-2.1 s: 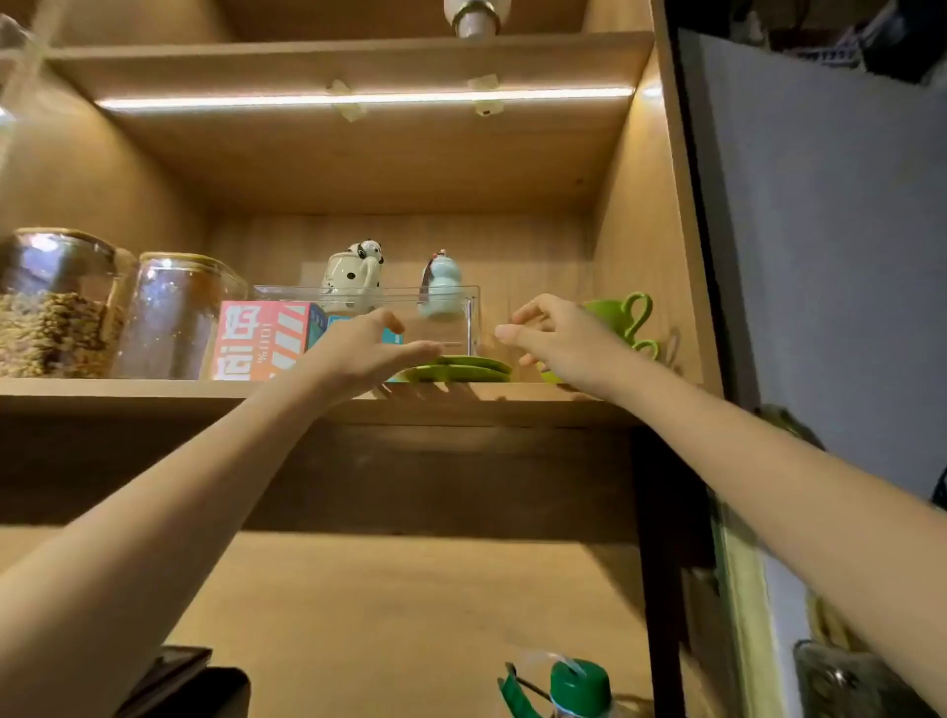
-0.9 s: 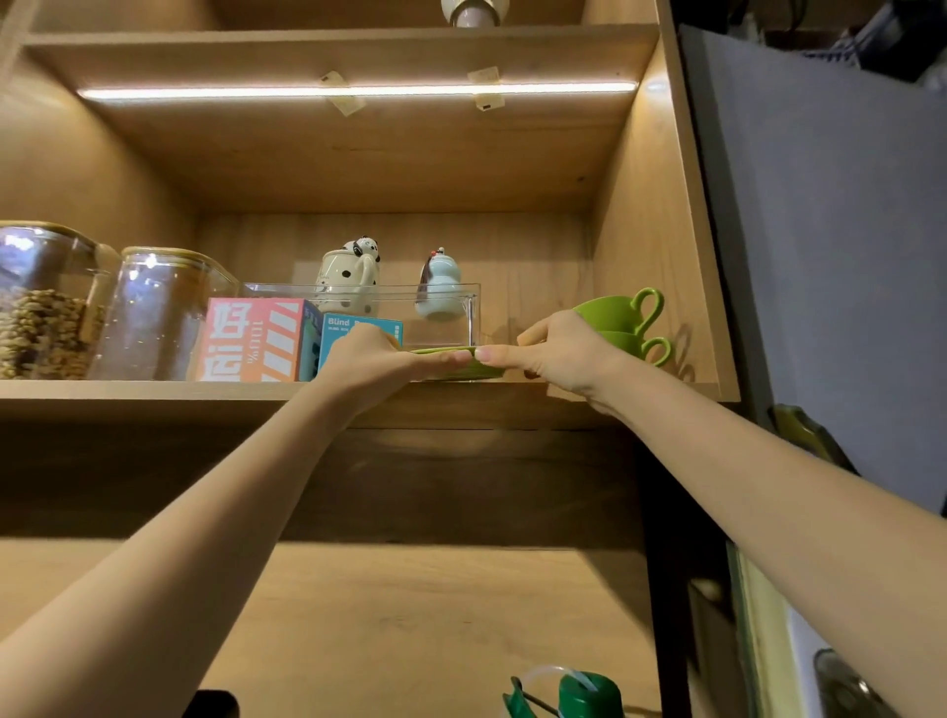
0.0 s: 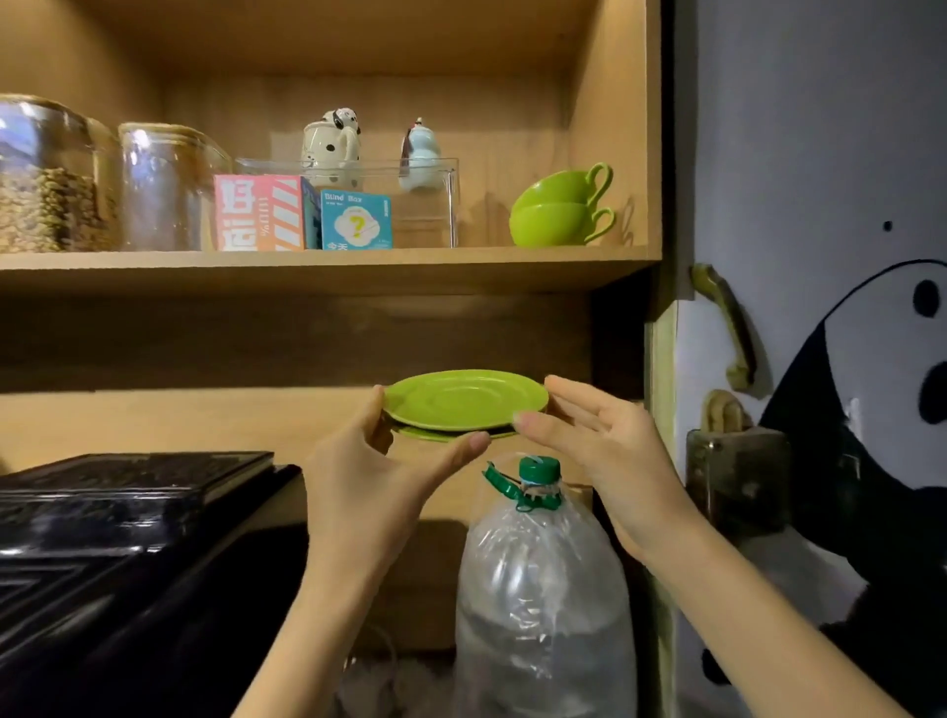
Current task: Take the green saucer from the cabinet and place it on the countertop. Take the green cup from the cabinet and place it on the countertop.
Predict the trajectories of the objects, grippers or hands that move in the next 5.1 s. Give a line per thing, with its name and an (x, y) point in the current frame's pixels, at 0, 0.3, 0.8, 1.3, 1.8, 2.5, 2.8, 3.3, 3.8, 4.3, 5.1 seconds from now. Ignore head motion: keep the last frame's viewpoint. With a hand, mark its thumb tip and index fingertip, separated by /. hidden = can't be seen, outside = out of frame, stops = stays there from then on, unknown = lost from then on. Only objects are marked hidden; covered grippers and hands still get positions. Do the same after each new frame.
green saucer: (465, 398) (466, 607) outside outside outside outside outside stops
green saucer: (451, 432) (448, 670) hidden hidden hidden hidden hidden hidden hidden hidden hidden
left hand: (498, 454)/(443, 385) (505, 695)/(393, 567) outside outside outside outside outside outside (558, 480)/(531, 436) (568, 300)/(541, 262) (558, 199)/(533, 228)
right hand: (515, 421)/(526, 370) (565, 584)/(544, 554) outside outside outside outside outside outside (589, 527)/(590, 476) (616, 328)/(623, 280) (606, 203)/(600, 207)

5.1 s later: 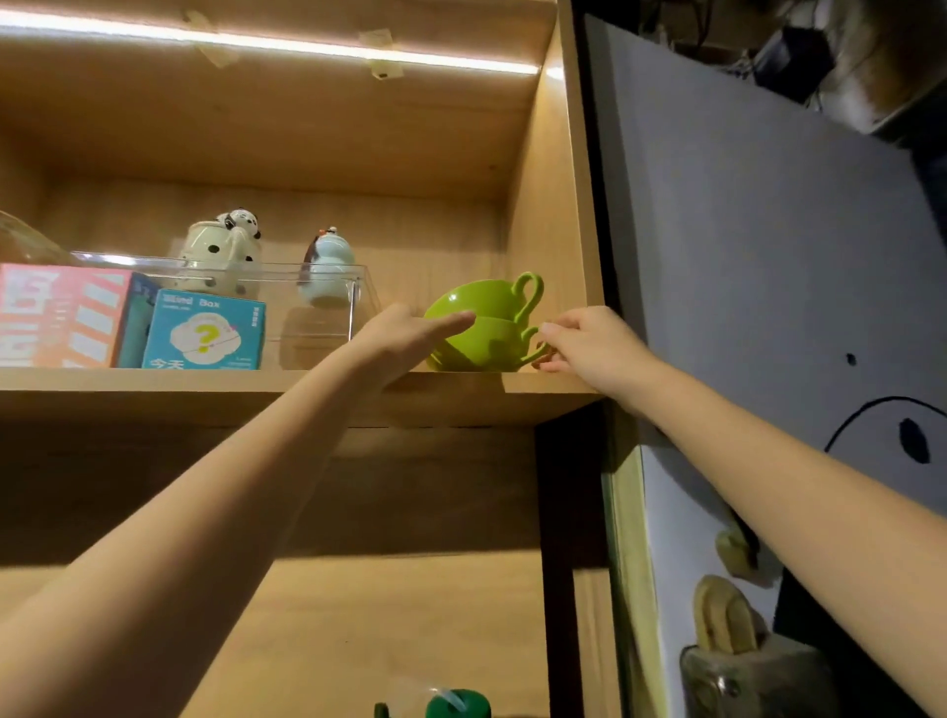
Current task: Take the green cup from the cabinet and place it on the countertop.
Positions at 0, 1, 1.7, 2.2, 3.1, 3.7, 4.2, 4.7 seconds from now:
green cup: (478, 301) (492, 255) outside hidden hidden hidden hidden hidden
green cup: (478, 345) (490, 330) outside hidden hidden hidden hidden hidden
left hand: (475, 314)/(443, 350) (508, 287)/(436, 343) outside unknown
right hand: (538, 321)/(532, 327) (588, 301)/(570, 306) outside unknown

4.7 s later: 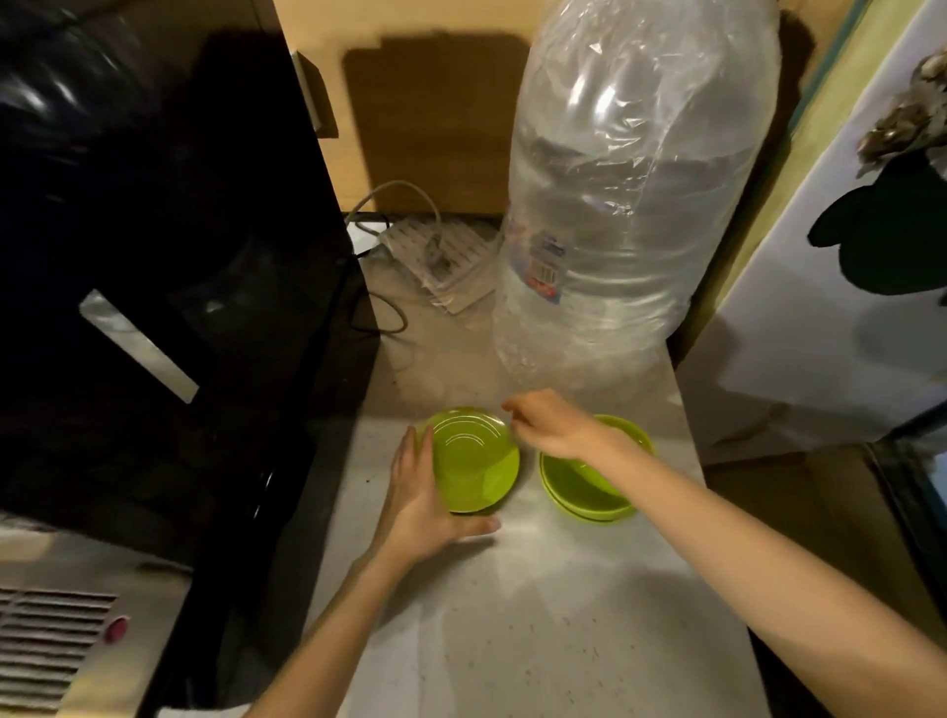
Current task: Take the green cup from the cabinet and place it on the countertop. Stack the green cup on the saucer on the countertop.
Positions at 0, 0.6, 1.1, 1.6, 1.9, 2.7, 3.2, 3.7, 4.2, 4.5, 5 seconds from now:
green saucer: (468, 460) (466, 462) (455, 566) (456, 591) (455, 586) (456, 605) stops
green cup: (595, 465) (595, 465) (595, 465) (595, 465) (595, 465) (608, 465) (594, 443) (478, 423) (471, 443) (473, 445) (459, 450)
left hand: (503, 522)/(427, 416) (491, 525)/(423, 423) (481, 656)/(406, 522) (479, 687)/(417, 549) (490, 671)/(420, 536) (619, 534)/(586, 407) (604, 510)/(577, 390) (496, 481)/(458, 374) (486, 500)/(456, 396) (486, 504)/(462, 400) (571, 494)/(530, 388)
right hand: (516, 420)/(504, 407) (501, 420)/(503, 430) (503, 526)/(508, 519) (509, 559)/(507, 547) (494, 551)/(506, 545) (659, 475)/(668, 507) (644, 451)/(646, 475) (523, 418)/(536, 444) (517, 444)/(522, 452) (520, 450)/(523, 456) (595, 434)/(595, 407)

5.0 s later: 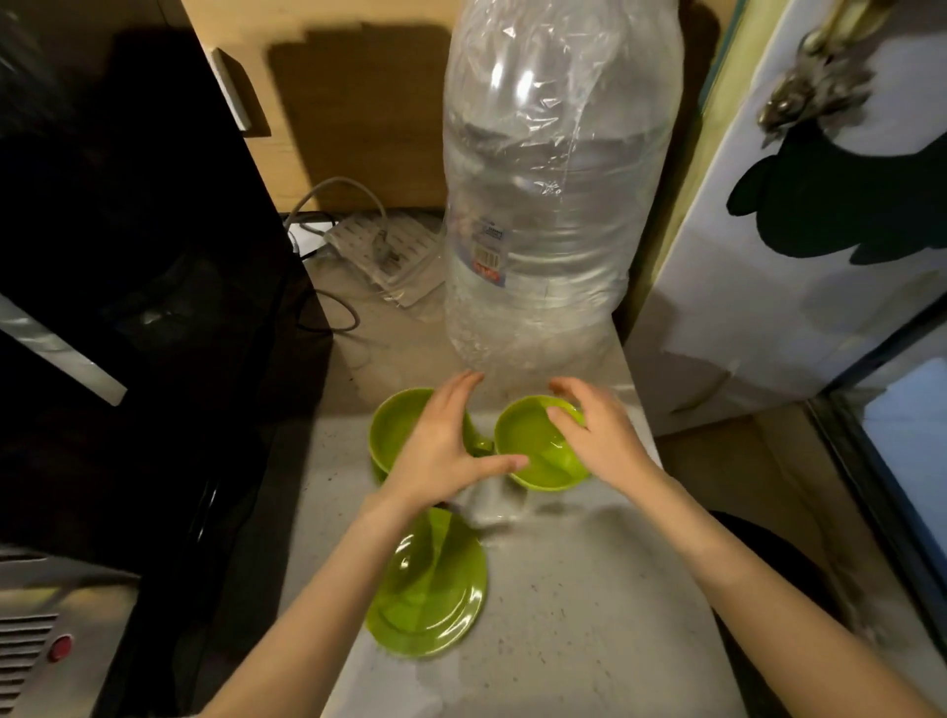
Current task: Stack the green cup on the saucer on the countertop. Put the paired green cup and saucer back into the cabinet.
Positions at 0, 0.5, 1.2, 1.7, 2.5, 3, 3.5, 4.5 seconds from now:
green saucer: (425, 582) (425, 582) (425, 582) (425, 582) (425, 582) (425, 582) (450, 599) (611, 117)
green cup: (542, 443) (552, 443) (504, 465) (425, 571) (426, 570) (425, 562) (448, 552) outside
left hand: (528, 465)/(482, 368) (564, 509)/(539, 391) (533, 544)/(488, 404) (456, 657)/(411, 522) (456, 654)/(389, 503) (359, 606)/(373, 611) (398, 594)/(394, 597) (498, 48)/(517, 70)
right hand: (549, 407)/(548, 382) (601, 461)/(595, 456) (566, 480)/(566, 478) (486, 576)/(489, 575) (487, 557)/(484, 554) (478, 538)/(470, 537) (514, 545)/(500, 547) outside

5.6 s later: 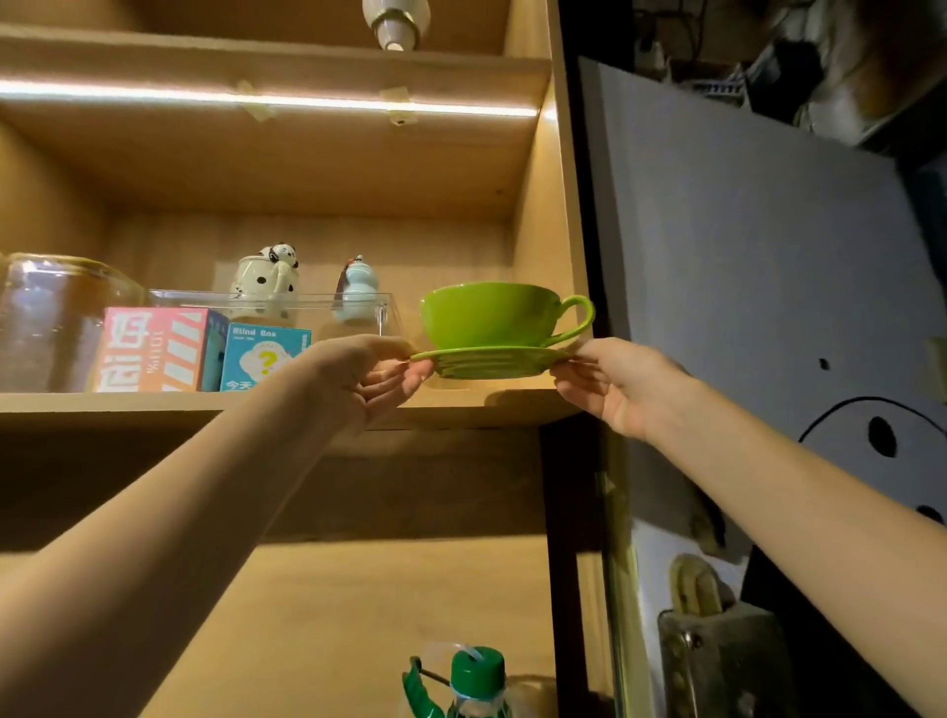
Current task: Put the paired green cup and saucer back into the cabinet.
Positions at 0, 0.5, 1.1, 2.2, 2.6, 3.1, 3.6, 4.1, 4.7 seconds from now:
green saucer: (491, 360) (491, 369) (494, 374) (498, 379) stops
green cup: (490, 315) (489, 332) (490, 340) (492, 350) stops
left hand: (424, 358)/(422, 370) (435, 371)/(438, 379) (441, 371)/(448, 376) (479, 430)/(452, 348) (472, 426)/(452, 352) (457, 480)/(456, 411) outside unknown
right hand: (557, 347)/(553, 354) (550, 367)/(546, 364) (546, 373)/(541, 371) (524, 419)/(539, 360) (524, 418)/(536, 362) (510, 473)/(517, 413) outside unknown

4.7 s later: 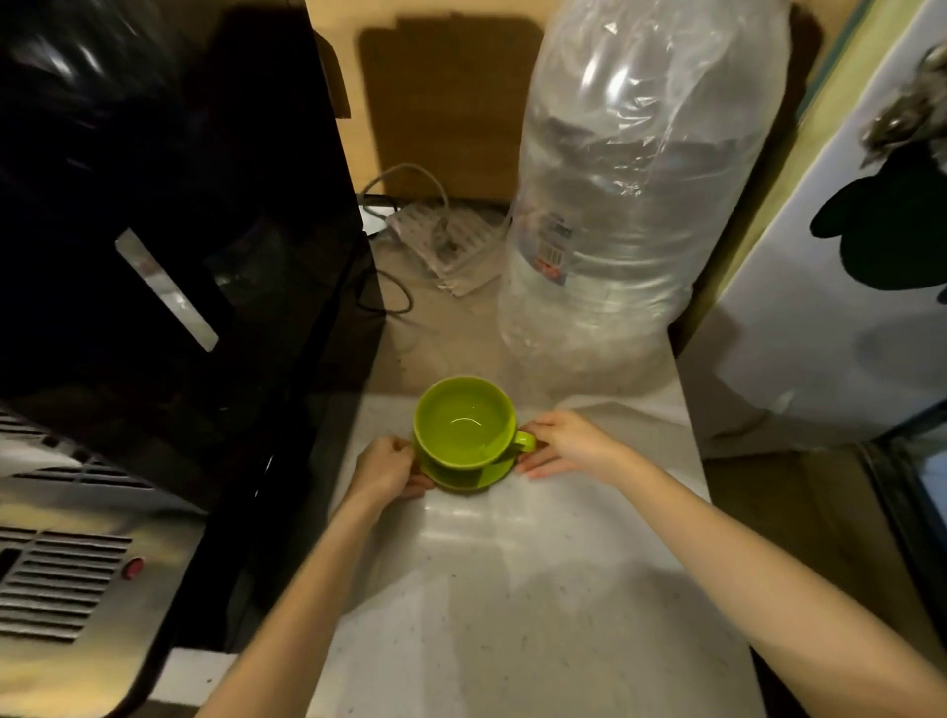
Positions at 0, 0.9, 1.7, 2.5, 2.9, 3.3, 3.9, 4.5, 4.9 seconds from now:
green saucer: (466, 471) (500, 423) outside hidden hidden hidden hidden hidden hidden
green cup: (465, 423) (498, 372) outside hidden hidden hidden hidden hidden hidden
left hand: (409, 447)/(420, 453) (453, 400)/(451, 406) outside unknown
right hand: (525, 429)/(511, 439) (558, 389)/(559, 392) outside unknown

